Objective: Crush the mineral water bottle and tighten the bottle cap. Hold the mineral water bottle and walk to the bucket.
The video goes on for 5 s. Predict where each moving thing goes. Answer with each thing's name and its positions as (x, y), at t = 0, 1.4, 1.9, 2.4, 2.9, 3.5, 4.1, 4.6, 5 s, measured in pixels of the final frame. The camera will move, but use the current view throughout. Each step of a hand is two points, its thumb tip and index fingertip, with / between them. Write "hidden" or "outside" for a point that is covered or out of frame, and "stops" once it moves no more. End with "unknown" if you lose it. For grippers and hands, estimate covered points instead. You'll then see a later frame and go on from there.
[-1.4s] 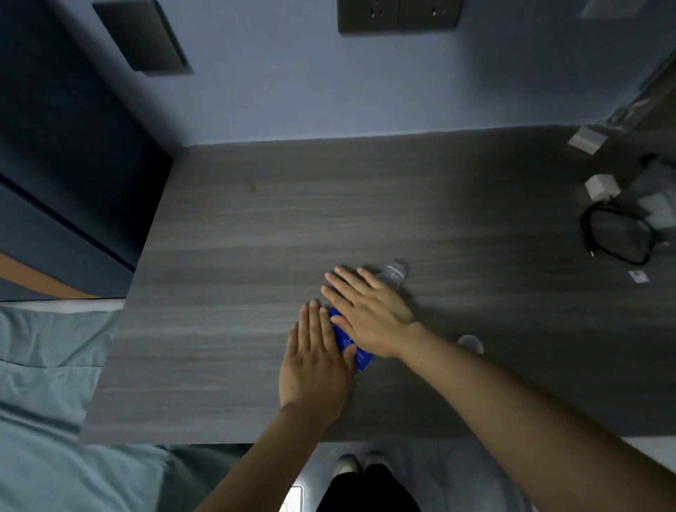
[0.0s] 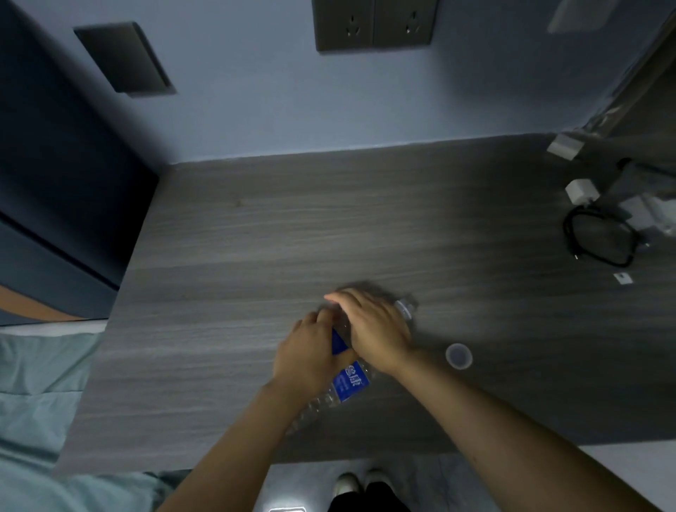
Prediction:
clear plastic water bottle with blue label: (344, 369) (343, 401) (324, 409) (320, 412) (322, 412) (320, 416) (322, 462) outside outside
white bottle cap: (458, 356) (433, 346) (423, 364) (419, 365) (422, 371) (414, 367) (415, 397) (420, 508) outside
left hand: (361, 347)/(339, 313) (375, 371)/(366, 370) (358, 381)/(351, 376) (357, 383)/(349, 381) (356, 382)/(346, 382) (351, 385)/(342, 383) (338, 430)/(343, 416) (346, 506)/(351, 480) outside/(319, 508)
right hand: (350, 317)/(325, 288) (431, 367)/(429, 329) (423, 386)/(412, 346) (417, 363)/(404, 362) (413, 352)/(414, 374) (408, 356)/(401, 362) (469, 397)/(448, 395) outside outside

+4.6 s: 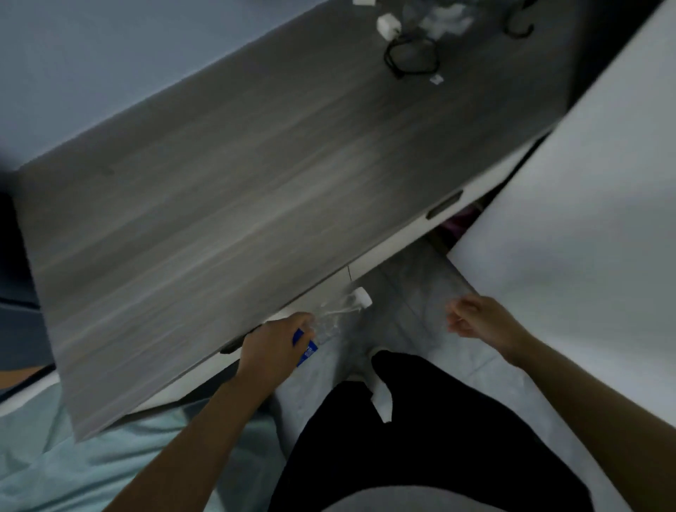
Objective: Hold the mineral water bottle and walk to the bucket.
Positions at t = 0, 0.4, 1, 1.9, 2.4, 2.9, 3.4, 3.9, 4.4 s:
clear plastic water bottle with blue label: (303, 344) (294, 376) (362, 394) (462, 405) (533, 481) outside outside outside hidden
white bottle cap: (362, 298) (350, 349) (423, 395) (506, 461) outside outside outside outside hidden
left hand: (312, 323)/(312, 311) (303, 360)/(307, 351) (382, 390)/(370, 385) (484, 419)/(479, 403) (553, 501)/(545, 482) outside outside outside unknown
right hand: (453, 306)/(445, 314) (505, 449)/(490, 449) outside outside outside outside outside outside unknown

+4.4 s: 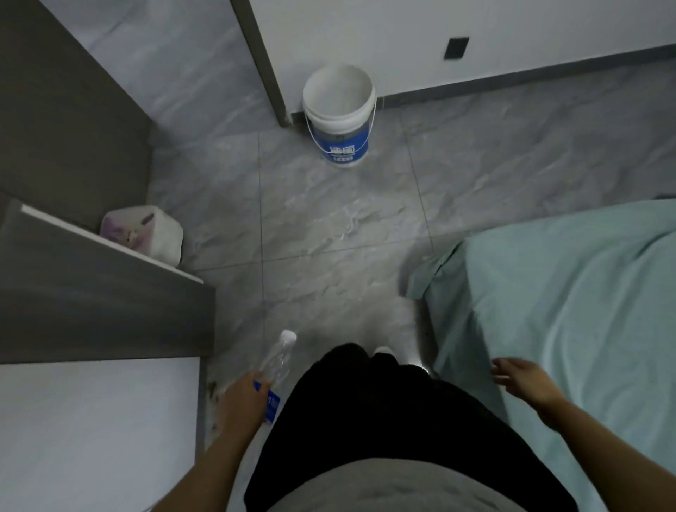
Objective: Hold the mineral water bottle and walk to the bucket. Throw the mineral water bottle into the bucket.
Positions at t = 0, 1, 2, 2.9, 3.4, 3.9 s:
clear plastic water bottle with blue label: (267, 401) (296, 135) (300, 78) (340, 122) (345, 145) (343, 136)
white bottle cap: (287, 337) (310, 105) (305, 62) (342, 104) hidden hidden
left hand: (264, 382)/(262, 385) (293, 121)/(292, 131) (294, 71)/(295, 77) (337, 115)/(339, 119) (344, 138)/(341, 142) (341, 134)/(338, 138)
right hand: (501, 363)/(492, 368) (463, 128)/(456, 141) (376, 56)/(374, 66) (369, 77)/(369, 85) stops

